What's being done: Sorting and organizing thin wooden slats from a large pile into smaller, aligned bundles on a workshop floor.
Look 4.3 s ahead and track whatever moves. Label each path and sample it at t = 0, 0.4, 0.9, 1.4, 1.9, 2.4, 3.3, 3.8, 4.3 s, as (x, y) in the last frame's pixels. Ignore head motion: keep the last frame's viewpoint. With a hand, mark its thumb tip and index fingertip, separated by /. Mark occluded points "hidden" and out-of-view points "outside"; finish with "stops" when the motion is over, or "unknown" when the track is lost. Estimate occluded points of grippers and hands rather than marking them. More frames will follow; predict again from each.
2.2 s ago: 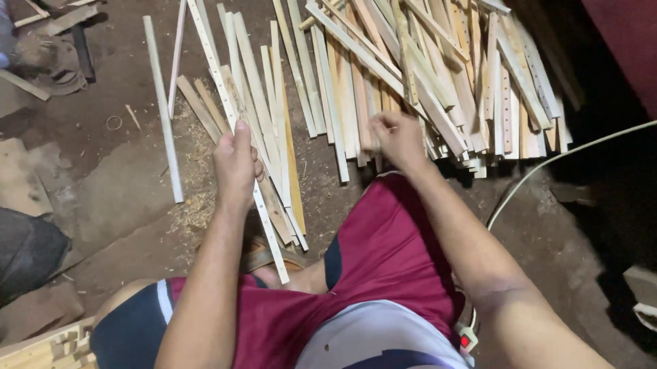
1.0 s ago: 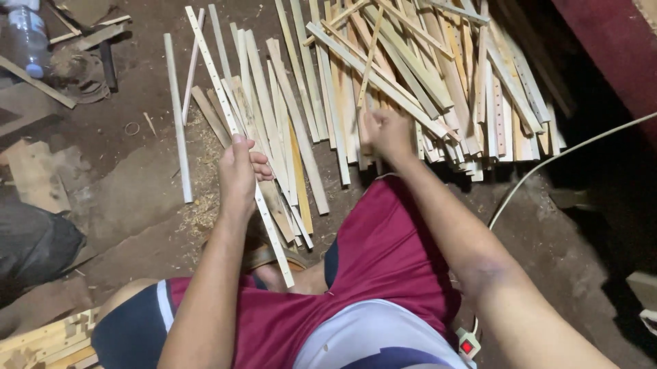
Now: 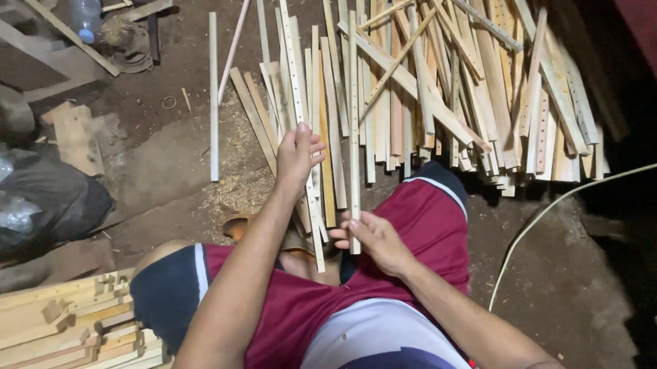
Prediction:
bundle of pale drilled slats: (302, 133) (281, 129) (266, 119) (304, 134) (284, 128) (283, 133) (291, 124) (285, 124) (295, 125)
pale drilled slat: (354, 131) (276, 133) (262, 124) hidden hidden hidden hidden hidden hidden
pale wooden slat: (420, 56) (420, 56) (421, 54) (372, 140) hidden hidden hidden hidden hidden
plain white slat: (406, 82) (406, 82) (406, 82) (406, 82) (399, 83) (378, 107) (346, 131) stops
left hand: (299, 125)/(309, 132) (293, 112)/(301, 130) (281, 112)/(284, 126) (322, 138)/(319, 151) (307, 137)/(300, 141) (300, 136)/(294, 142) (310, 138)/(303, 142) (305, 137)/(299, 143) (313, 140)/(305, 144)
right hand: (352, 221)/(343, 214) (311, 250)/(306, 244) (408, 121)/(419, 123) (357, 251)/(353, 235) (429, 133)/(438, 122) (412, 148)/(407, 157) (453, 141)/(461, 144) (463, 141)/(456, 148) (564, 121)/(561, 125)

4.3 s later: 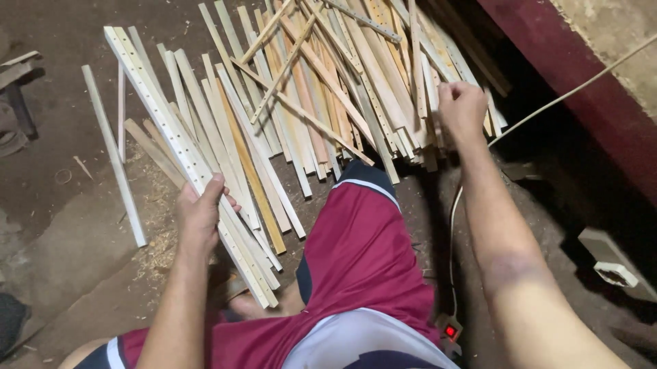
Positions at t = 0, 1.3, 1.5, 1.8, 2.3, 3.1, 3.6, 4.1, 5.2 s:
bundle of pale drilled slats: (191, 166) (191, 165) (182, 168) (177, 170) (153, 175) (63, 155) (147, 152) (191, 170) (187, 163)
grayish drilled slat: hidden (273, 143) (214, 167) (196, 171) (168, 169) hidden hidden hidden hidden
yellow drilled slat: (282, 70) (282, 70) (282, 70) (282, 70) (282, 70) (290, 64) (275, 111) (186, 137) (194, 136)
left hand: (216, 175)/(211, 181) (215, 170)/(212, 174) (205, 167)/(202, 168) (204, 171)/(195, 171) (175, 169)/(167, 168) (151, 166)/(141, 164) (190, 169)/(180, 174) (229, 184)/(215, 182) (228, 185)/(212, 179)
right hand: (443, 86)/(442, 91) (301, 217)/(299, 211) (271, 240)/(264, 228) (261, 256)/(250, 221) (255, 282)/(245, 261) (265, 107)/(280, 120) (271, 191)/(273, 194) (290, 222)/(289, 224) (448, 122)/(457, 128)

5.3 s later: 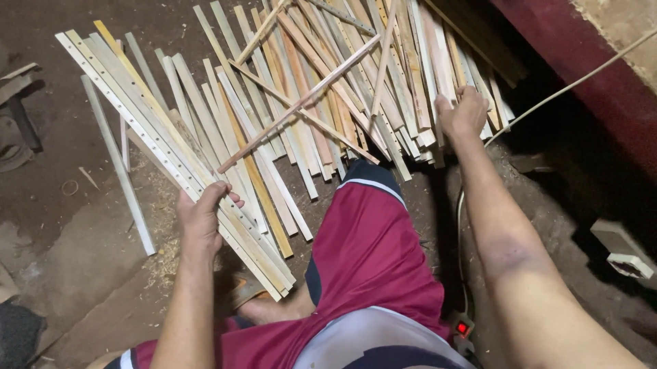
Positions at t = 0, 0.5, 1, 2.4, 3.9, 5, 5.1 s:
bundle of pale drilled slats: (180, 162) (172, 157) (172, 152) (191, 171) (106, 200) (85, 199) (94, 200)
yellow drilled slat: (180, 135) (171, 128) (174, 129) (188, 159) hidden hidden hidden
tan drilled slat: hidden (430, 56) (428, 51) (313, 162) hidden hidden hidden
left hand: (222, 183)/(207, 179) (219, 182)/(203, 179) (220, 181)/(205, 171) (218, 176)/(205, 173) (132, 184)/(114, 170) (107, 180)/(78, 165) (127, 178)/(109, 173)
right hand: (439, 100)/(458, 95) (442, 95)/(440, 93) (428, 95)/(439, 80) (301, 298)/(296, 271) (295, 189)/(267, 192) (406, 221)/(407, 214) (405, 215)/(406, 214)

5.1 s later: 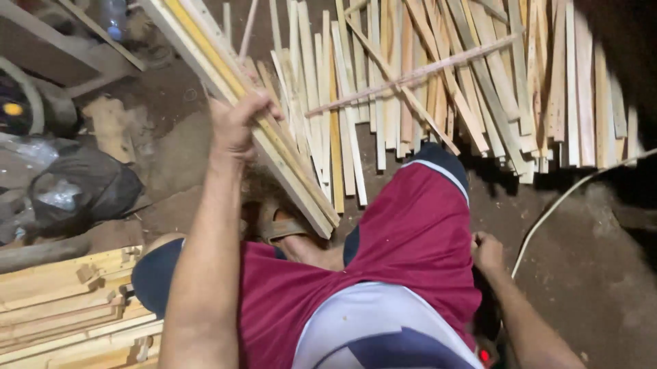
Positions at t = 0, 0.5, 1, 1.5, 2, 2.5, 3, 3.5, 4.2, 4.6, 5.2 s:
bundle of pale drilled slats: (236, 103) (309, 101) (352, 135) (326, 81) (356, 129) (356, 94) (242, 91) (334, 130) (329, 136) (374, 158) (333, 176)
left hand: (265, 95)/(254, 85) (334, 139)/(325, 126) (358, 171)/(361, 147) (366, 113)/(352, 91) (355, 167)/(358, 147) (341, 134)/(349, 102) (226, 35)/(141, 49) (349, 132)/(345, 102) (340, 136)/(339, 115) (390, 158)/(391, 96) (366, 169)/(358, 143)
right hand: (469, 240)/(470, 239) (463, 96)/(456, 100) (330, 33)/(338, 44) (381, 47)/(382, 47) (448, 19)/(421, 41) (440, 84)/(426, 66) (347, 211)/(344, 184) (508, 105)/(501, 119) (459, 193)/(460, 198) (396, 120)/(396, 119) (440, 93)/(413, 80)

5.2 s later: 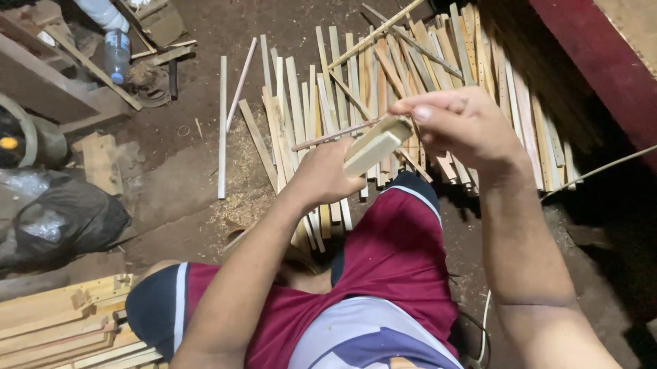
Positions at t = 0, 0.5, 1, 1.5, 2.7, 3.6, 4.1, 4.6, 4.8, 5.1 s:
bundle of pale drilled slats: (334, 174) (258, 146) (143, 198) outside (133, 216) stops
pink drilled slat: (364, 125) (364, 125) (364, 125) (364, 125) (364, 125) (312, 91) (245, 126) (279, 129) (273, 132) (272, 136)
thin tan slat: (388, 126) (388, 126) (388, 126) (388, 126) (388, 126) (388, 126) (388, 126) (388, 126) (388, 126) (363, 120)
peach wooden slat: hidden hidden hidden hidden hidden hidden (415, 93) (376, 119) (378, 106) hidden
left hand: (362, 183)/(354, 162) (239, 66)/(251, 69) (68, 118)/(86, 118) (103, 207)/(61, 216) (137, 116)/(187, 124) (292, 164)/(251, 121) (265, 140)/(273, 147) (298, 153)/(301, 157) (292, 150)/(297, 155) (289, 150)/(296, 155)
right hand: (418, 114)/(397, 105) (321, 240)/(333, 230) (275, 274)/(277, 253) (127, 245)/(150, 224) (151, 135)/(136, 108) (307, 111)/(303, 113) (431, 144)/(433, 149) (364, 186)/(369, 186) (366, 166)/(378, 159) (389, 162)/(391, 164)

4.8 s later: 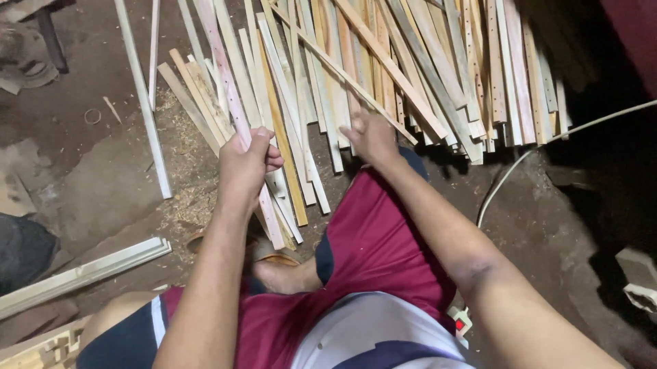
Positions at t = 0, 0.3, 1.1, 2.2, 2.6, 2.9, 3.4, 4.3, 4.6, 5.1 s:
pink drilled slat: (238, 118) (239, 122) (239, 129) (285, 150) (281, 141) (286, 146) (261, 137) (250, 143) (262, 144) (258, 140)
thin tan slat: (344, 77) (326, 74) (305, 103) (305, 103) hidden hidden hidden hidden hidden hidden
wide peach wooden slat: (390, 64) (390, 64) (390, 64) (326, 95) (323, 108) (306, 105) (261, 104) (244, 108) (258, 98) (254, 91)
whitish wooden slat: hidden hidden hidden hidden hidden (340, 85) (347, 81) (303, 103) stops
left hand: (262, 133)/(269, 136) (259, 133)/(267, 136) (256, 134)/(263, 139) (296, 158)/(299, 170) (293, 157)/(296, 169) (312, 164)/(303, 173) (284, 157)/(283, 164) (270, 154)/(270, 158) (283, 156)/(283, 160) (280, 158)/(280, 163)
right hand: (343, 131)/(354, 121) (367, 122)/(369, 124) (371, 113)/(373, 117) (322, 142)/(333, 143) (321, 161)/(331, 163) (339, 132)/(341, 137) (360, 136)/(366, 138) (377, 115)/(383, 110) (434, 110)/(451, 115) (468, 86)/(478, 93)

